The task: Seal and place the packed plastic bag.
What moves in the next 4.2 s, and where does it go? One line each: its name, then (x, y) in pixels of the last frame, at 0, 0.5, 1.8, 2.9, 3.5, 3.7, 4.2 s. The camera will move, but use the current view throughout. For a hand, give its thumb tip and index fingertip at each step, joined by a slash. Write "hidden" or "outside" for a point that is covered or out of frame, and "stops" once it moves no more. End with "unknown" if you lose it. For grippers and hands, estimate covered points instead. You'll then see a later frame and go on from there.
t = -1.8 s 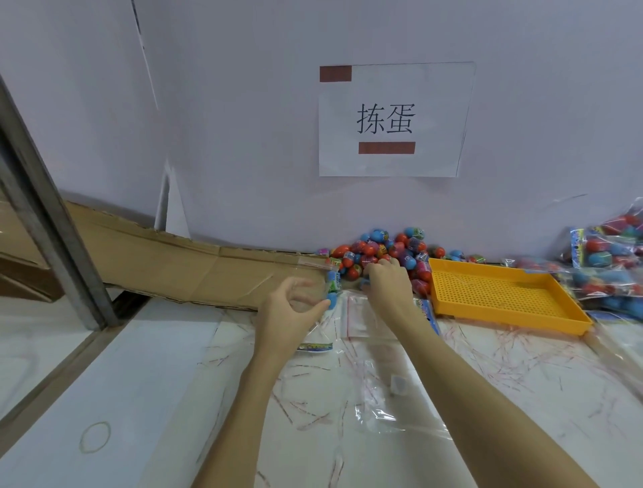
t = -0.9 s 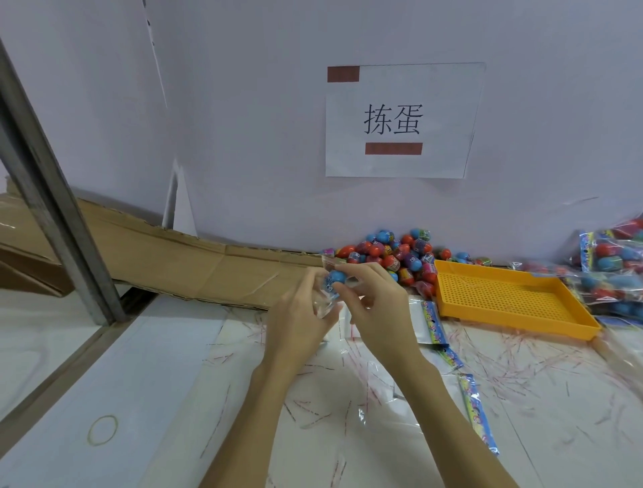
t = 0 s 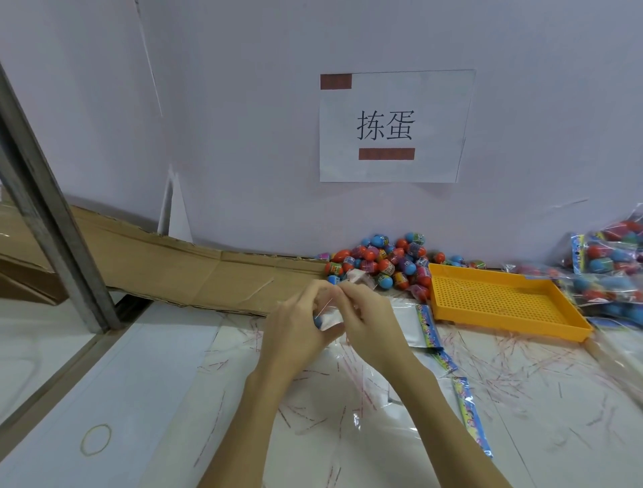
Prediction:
clear plastic bag with blue printed header: (334, 305) (283, 293) (319, 302) (331, 303) stops
blue toy egg: (318, 322) (266, 301) (307, 309) (318, 312) stops
red and green toy egg: hidden hidden (386, 279) (334, 300) hidden hidden hidden
left hand: (349, 321)/(333, 293) (295, 270)/(283, 282) (330, 311)/(315, 292) (346, 311)/(335, 288) (341, 306)/(333, 287) (342, 304)/(333, 289) (337, 308)/(323, 279)
right hand: (337, 291)/(323, 302) (353, 278)/(343, 276) (372, 266)/(372, 262) (343, 298)/(338, 292) (331, 295)/(321, 303) (335, 299)/(323, 298) (345, 291)/(335, 286)

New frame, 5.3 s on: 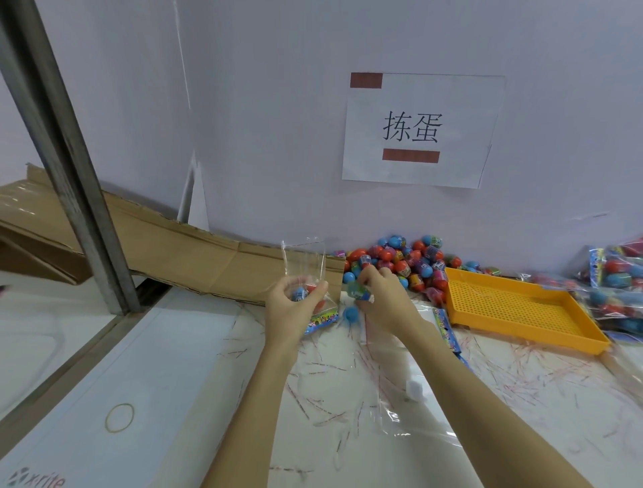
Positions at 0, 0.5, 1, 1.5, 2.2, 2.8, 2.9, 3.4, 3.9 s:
clear plastic bag with blue printed header: (309, 288) (348, 301) (355, 305) (358, 304) (354, 312) (351, 320) (354, 319) (354, 316) (359, 321)
blue toy egg: (299, 294) (337, 302) (338, 310) (345, 313) (343, 316) hidden hidden hidden (345, 343)
red and green toy egg: (312, 291) (353, 303) (354, 309) (362, 313) hidden hidden hidden (359, 336) (364, 341)
blue toy egg: (359, 291) (371, 306) (403, 282) (388, 277) (364, 294) (343, 318) (346, 316) (345, 311) (350, 309)
left hand: (325, 279)/(310, 274) (364, 300)/(362, 282) (366, 312)/(362, 294) (376, 321)/(361, 288) (374, 308)/(363, 288) (359, 316)/(365, 302) (366, 316)/(367, 296) (368, 314)/(360, 296) (377, 317)/(363, 296)
right hand: (356, 301)/(359, 280) (364, 316)/(357, 266) (393, 284)/(399, 271) (386, 285)/(385, 266) (370, 296)/(367, 277) (349, 312)/(344, 311) (353, 308)/(349, 306) (351, 305)/(356, 306) (363, 291)/(374, 254)

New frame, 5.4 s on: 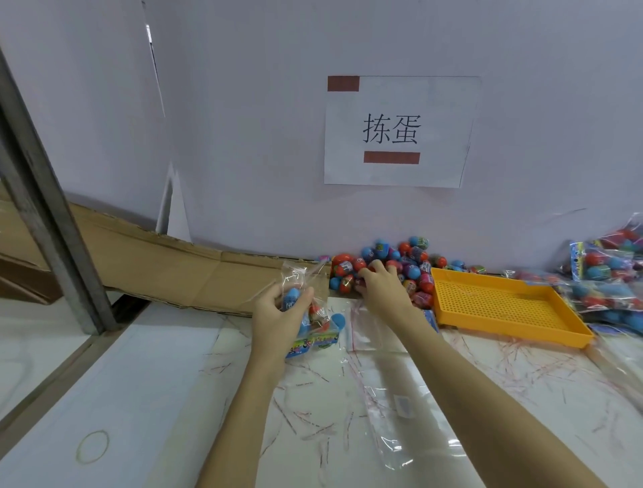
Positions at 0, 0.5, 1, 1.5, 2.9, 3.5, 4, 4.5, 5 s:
clear plastic bag with blue printed header: (307, 310) (324, 314) (342, 312) (338, 312) (334, 319) (331, 327) (336, 329) (346, 328) (328, 327)
blue toy egg: (303, 328) (314, 339) hidden hidden (324, 341) (322, 346) (326, 350) (336, 347) (318, 343)
red and green toy egg: (318, 316) (330, 329) (345, 334) hidden (343, 336) (344, 339) (349, 345) (359, 343) (341, 340)
blue toy egg: (291, 299) (311, 304) (332, 313) (327, 307) (325, 308) (314, 320) (321, 324) (332, 322) (322, 319)
red toy egg: hidden (382, 288) (368, 283) (358, 293) (345, 307) (332, 309) (339, 317) (352, 314) (336, 314)
left hand: (309, 286)/(302, 286) (335, 299)/(322, 281) (358, 318)/(342, 282) (348, 312)/(343, 281) (350, 300)/(336, 279) (330, 295)/(326, 288) (329, 286)/(330, 284) (315, 291)/(317, 290) (299, 291)/(300, 289)
right hand: (362, 287)/(360, 271) (372, 280)/(376, 277) (366, 294)/(373, 268) (360, 300)/(360, 283) (361, 300)/(354, 283) (342, 319)/(337, 316) (360, 302)/(350, 299) (369, 297)/(363, 296) (351, 329)/(346, 329)

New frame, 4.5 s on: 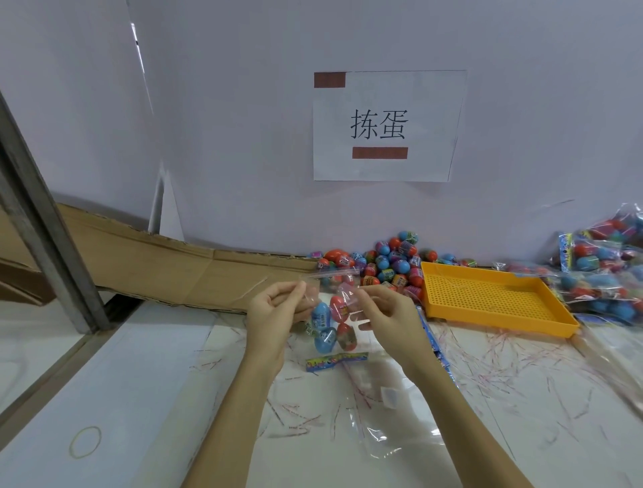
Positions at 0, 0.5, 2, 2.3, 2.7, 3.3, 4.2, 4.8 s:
clear plastic bag with blue printed header: (334, 322) (316, 322) (336, 349) (336, 351) (334, 352) (332, 356) (334, 360) (316, 328)
blue toy egg: (325, 341) (307, 338) (325, 359) (324, 363) (322, 363) (319, 364) (321, 365) (306, 340)
red and green toy egg: (347, 337) (329, 335) (346, 363) (346, 367) (345, 367) (342, 370) (343, 375) (327, 342)
blue toy egg: (320, 317) (311, 315) (337, 337) (338, 340) (335, 341) (333, 342) (337, 345) (314, 319)
red toy egg: (340, 309) (324, 309) (350, 333) (350, 336) (348, 336) (347, 339) (351, 343) (331, 316)
left hand: (303, 286)/(306, 286) (288, 287)/(289, 285) (338, 302)/(342, 297) (338, 303)/(340, 299) (336, 304)/(339, 301) (334, 305)/(338, 301) (340, 307)/(342, 305) (298, 282)/(302, 285)
right hand: (356, 291)/(351, 291) (339, 324)/(334, 323) (350, 299)/(345, 295) (347, 302)/(342, 297) (344, 301)/(341, 294) (345, 303)/(341, 298) (352, 306)/(352, 304) (405, 289)/(407, 287)

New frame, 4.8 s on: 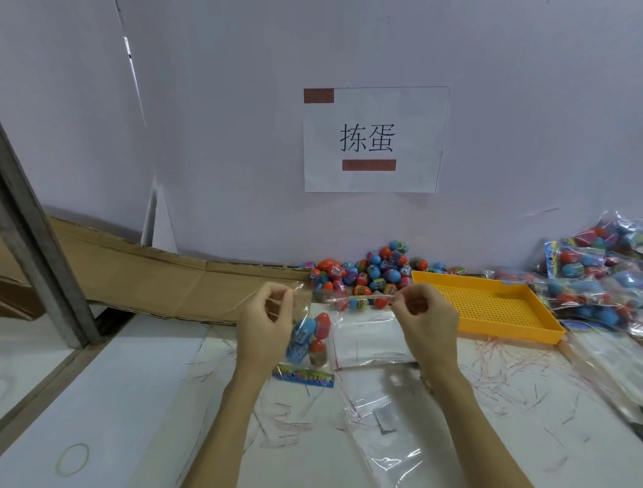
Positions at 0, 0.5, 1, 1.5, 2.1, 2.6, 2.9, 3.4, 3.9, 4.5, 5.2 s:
clear plastic bag with blue printed header: (306, 339) (300, 334) (305, 329) (316, 328) (323, 337) (321, 345) (329, 344) (325, 350) (326, 351) (339, 347) (329, 355)
blue toy egg: (296, 351) (293, 350) (296, 347) (299, 344) (312, 348) (309, 358) (317, 358) (313, 363) (314, 363) (330, 362) (317, 371)
red and green toy egg: (318, 352) (311, 341) (316, 341) (320, 345) (332, 351) (330, 359) (338, 358) (334, 364) (335, 363) (351, 359) (338, 369)
blue toy egg: (304, 330) (301, 324) (308, 329) (316, 331) (318, 329) (317, 334) (320, 332) (318, 335) (319, 337) (328, 336) (320, 340)
red toy egg: (321, 326) (305, 311) (314, 312) (329, 318) (336, 326) (333, 334) (339, 331) (337, 338) (339, 337) (347, 332) (338, 343)
left hand: (289, 293)/(292, 296) (283, 291)/(288, 292) (298, 294)/(303, 293) (303, 295)/(310, 294) (296, 296)/(304, 296) (303, 308)/(305, 300) (301, 310)/(304, 301) (297, 318)/(303, 307) (294, 321)/(305, 314) (314, 323)/(314, 311) (315, 317)/(318, 306)
right hand: (394, 298)/(396, 297) (411, 306)/(413, 319) (400, 301)/(389, 282) (347, 301)/(348, 278) (353, 307)/(348, 303) (346, 314)/(344, 312) (354, 312)/(350, 308) (352, 317)/(349, 310) (359, 321)/(351, 318) (359, 311)/(353, 307) (346, 320)/(342, 311)

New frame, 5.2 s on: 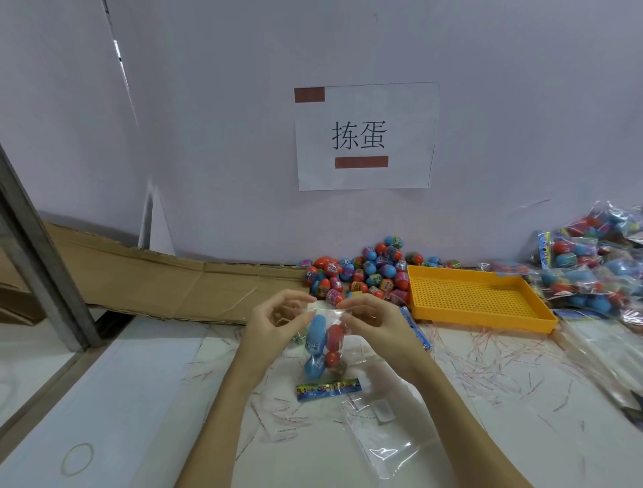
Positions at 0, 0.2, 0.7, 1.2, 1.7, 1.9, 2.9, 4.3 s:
clear plastic bag with blue printed header: (325, 350) (314, 349) (342, 357) (331, 365) (342, 375) (341, 374) (333, 339) (331, 342)
blue toy egg: (314, 366) (303, 364) (334, 371) (321, 380) (333, 386) (335, 390) (324, 354) (323, 355)
red and green toy egg: (335, 363) (324, 360) (352, 357) (339, 372) (351, 372) (350, 374) (343, 351) (342, 354)
blue toy egg: (316, 336) (307, 338) (326, 346) (315, 354) (322, 362) (323, 366) (322, 328) (321, 330)
red toy egg: (335, 338) (323, 335) (339, 335) (332, 353) (341, 360) (340, 362) (342, 325) (340, 329)
left hand: (311, 314)/(313, 303) (304, 308)/(304, 311) (320, 318)/(327, 310) (317, 307)/(317, 306) (305, 293)/(320, 289) (330, 332)/(329, 323) (315, 313)/(317, 308) (300, 315)/(305, 303)
right hand: (341, 315)/(338, 306) (330, 325)/(331, 298) (341, 313)/(330, 311) (313, 329)/(323, 304) (318, 335)/(323, 307) (319, 340)/(321, 312) (345, 298)/(339, 296) (357, 309)/(351, 301)

